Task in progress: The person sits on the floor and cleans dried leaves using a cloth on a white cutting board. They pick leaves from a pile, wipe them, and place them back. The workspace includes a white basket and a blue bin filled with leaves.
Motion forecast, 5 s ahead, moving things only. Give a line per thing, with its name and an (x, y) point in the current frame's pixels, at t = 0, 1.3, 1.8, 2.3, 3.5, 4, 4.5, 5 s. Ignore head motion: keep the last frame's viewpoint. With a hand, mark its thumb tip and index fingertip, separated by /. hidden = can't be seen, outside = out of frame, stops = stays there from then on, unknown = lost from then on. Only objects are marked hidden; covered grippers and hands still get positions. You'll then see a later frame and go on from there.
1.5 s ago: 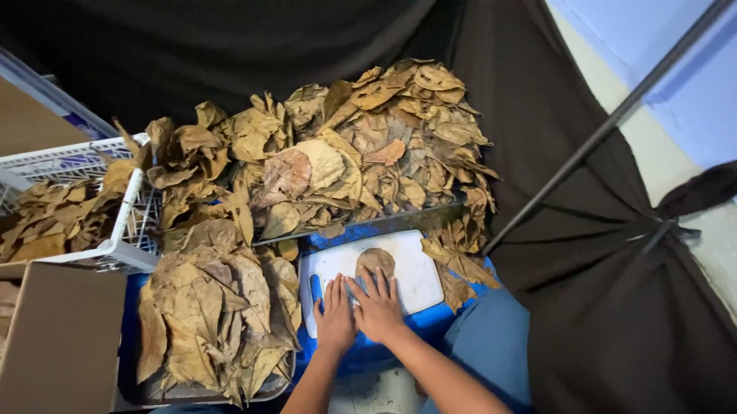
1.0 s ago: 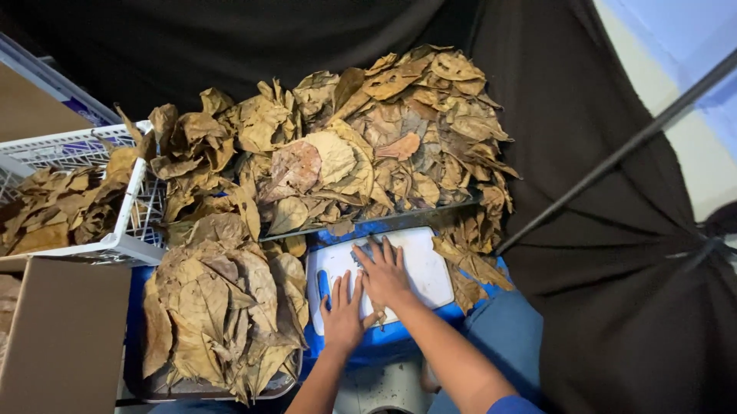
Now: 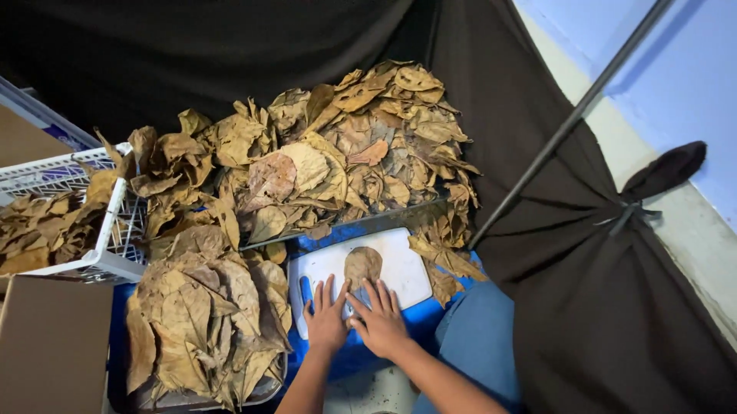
gray-blue cloth: (360, 302) (359, 243) (361, 285) (357, 295) (356, 252) (364, 306) (364, 277) (363, 248)
left hand: (349, 314)/(348, 281) (363, 310)/(346, 282) (362, 310)/(344, 280) (355, 306)/(337, 277) (365, 313)/(349, 280) (359, 315)/(352, 282) (363, 314)/(349, 281) (365, 312)/(342, 277)
right hand: (351, 318)/(346, 293) (351, 257)/(345, 235) (366, 300)/(342, 292) (346, 310)/(341, 285) (359, 260)/(350, 244) (358, 323)/(348, 300) (358, 290)/(354, 267) (358, 260)/(355, 242)

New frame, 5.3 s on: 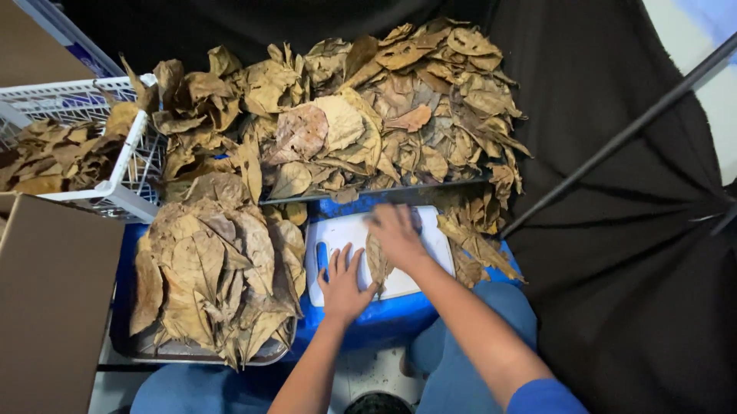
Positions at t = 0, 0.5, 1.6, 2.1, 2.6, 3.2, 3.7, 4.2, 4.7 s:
gray-blue cloth: (389, 217) (402, 218) (377, 259) (392, 251) stops
left hand: (378, 284)/(363, 249) (369, 277)/(367, 266) (378, 282)/(372, 281) (371, 278)/(373, 247) (372, 255)/(368, 248) (364, 247)/(367, 237) (374, 250)/(365, 243) (371, 260)/(371, 244) (385, 270)/(365, 238)
right hand: (376, 234)/(368, 217) (364, 240)/(360, 240) (377, 275)/(372, 258) (397, 267)/(392, 244) (397, 265)/(392, 243) (396, 265)/(391, 243) (394, 267)/(390, 241) (393, 268)/(382, 242) (398, 266)/(383, 243)

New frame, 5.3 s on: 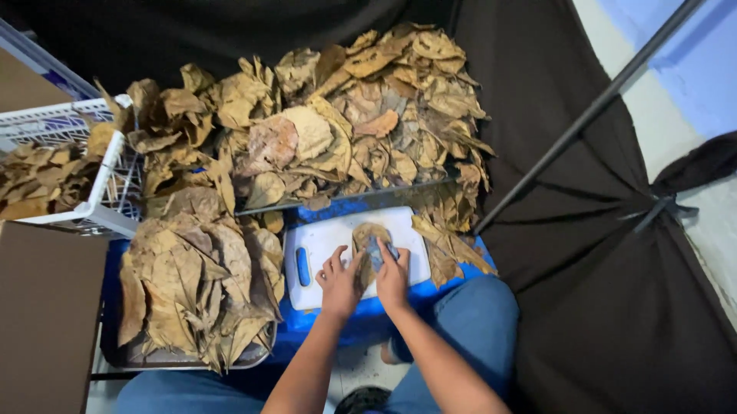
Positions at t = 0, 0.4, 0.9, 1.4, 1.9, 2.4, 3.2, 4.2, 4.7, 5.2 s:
gray-blue cloth: (379, 252) (379, 250) (380, 250) (363, 267) (358, 255) (358, 231) (358, 265) (358, 222) (373, 223) (362, 266)
left hand: (359, 283)/(363, 253) (360, 275)/(359, 251) (367, 273)/(353, 242) (358, 277)/(350, 241) (357, 275)/(347, 237) (363, 276)/(337, 248) (355, 275)/(346, 244) (363, 273)/(341, 237) (360, 275)/(360, 248) (352, 279)/(347, 250)
right hand: (389, 264)/(380, 239) (385, 264)/(376, 240) (384, 263)/(372, 243) (368, 283)/(357, 268) (353, 264)/(347, 256) (345, 240)/(346, 224) (355, 272)/(352, 263) (347, 231)/(354, 220) (373, 220)/(373, 217) (361, 276)/(360, 260)

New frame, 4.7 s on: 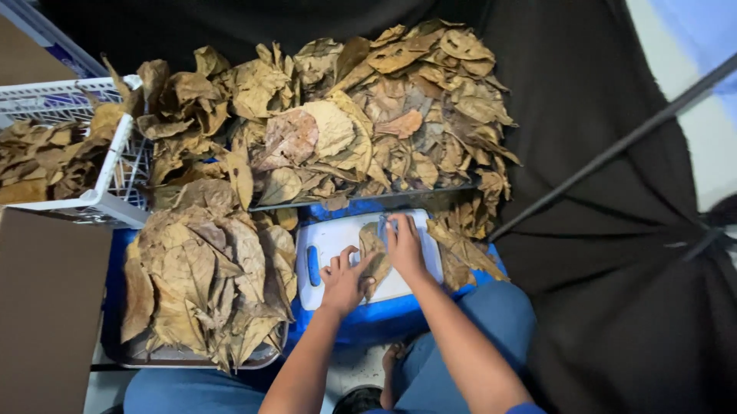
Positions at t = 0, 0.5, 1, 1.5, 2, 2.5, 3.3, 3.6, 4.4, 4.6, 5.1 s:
gray-blue cloth: (389, 228) (375, 272) (378, 231) (385, 211) (371, 281) (371, 275) (379, 216) (383, 216) (380, 270) (384, 254) (388, 222)
left hand: (373, 281)/(374, 253) (365, 284)/(361, 254) (371, 281)/(371, 262) (371, 277)/(364, 251) (369, 294)/(362, 260) (374, 295)/(361, 255) (381, 293)/(361, 252) (380, 294)/(360, 251) (378, 298)/(359, 254) stops
right hand: (389, 225)/(389, 222) (374, 282)/(374, 265) (375, 243)/(375, 227) (379, 220)/(379, 207) (371, 292)/(359, 282) (373, 280)/(363, 268) (376, 225)/(371, 213) (378, 234)/(371, 214) (374, 279)/(371, 259) (376, 266)/(376, 243) (383, 232)/(381, 216)

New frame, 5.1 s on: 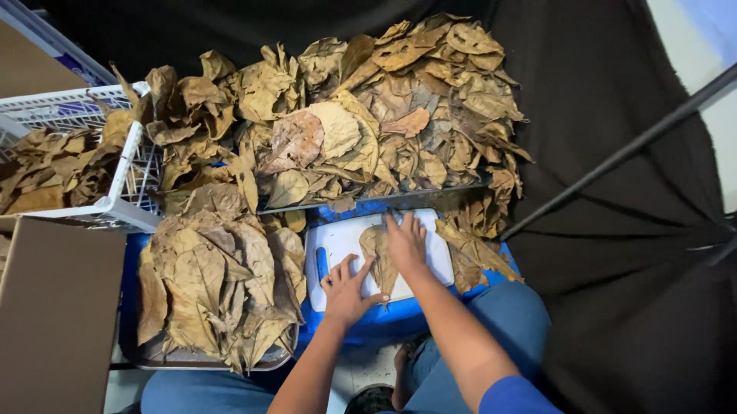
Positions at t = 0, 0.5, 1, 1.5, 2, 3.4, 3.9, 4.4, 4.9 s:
gray-blue cloth: (396, 221) (389, 226) (374, 275) (361, 240) (361, 218) (381, 286) (382, 293) (386, 297) (367, 275)
left hand: (391, 297)/(373, 256) (390, 296)/(363, 251) (381, 296)/(359, 252) (389, 298)/(353, 255) (388, 298)/(370, 257) (388, 298)/(357, 255) (376, 301)/(360, 255) (374, 300)/(359, 257) (383, 296)/(354, 256)
right hand: (391, 232)/(388, 215) (388, 235)/(377, 217) (372, 274)/(365, 258) (362, 245)/(361, 232) (359, 226)/(360, 213) (366, 284)/(358, 253) (374, 296)/(366, 265) (370, 292)/(360, 265) (369, 277)/(357, 260)

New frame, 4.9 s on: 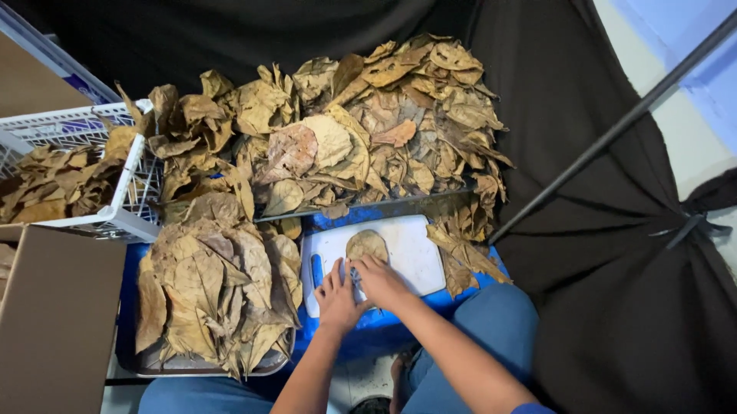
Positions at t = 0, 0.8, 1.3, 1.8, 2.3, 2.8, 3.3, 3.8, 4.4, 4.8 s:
gray-blue cloth: (360, 277) (353, 227) (374, 248) (360, 271) (359, 236) (381, 214) (393, 245) stops
tan teardrop-shaped dried leaf: (367, 253) (367, 253) (367, 253) (367, 253) (367, 253) (367, 253) (370, 254) (290, 252) (214, 241) (214, 241)
brown oblong dried leaf: (347, 74) (347, 74) (347, 74) (347, 74) (347, 74) (347, 74) (347, 74) (347, 74) (347, 74) (329, 86)
left hand: (377, 299)/(348, 261) (379, 295)/(346, 258) (380, 298)/(346, 258) (372, 300)/(346, 259) (379, 298)/(346, 258) (373, 297)/(350, 256) (352, 286)/(337, 270) (349, 285)/(338, 274) (354, 275)/(349, 257) (354, 269)/(351, 251)
right hand: (364, 282)/(352, 265) (345, 236)/(347, 226) (371, 250)/(374, 243) (360, 279)/(359, 265) (355, 249)/(356, 235) (374, 223)/(374, 206) (382, 287)/(362, 259) (306, 269)/(290, 259) (255, 165)/(216, 161) (340, 90)/(318, 70)

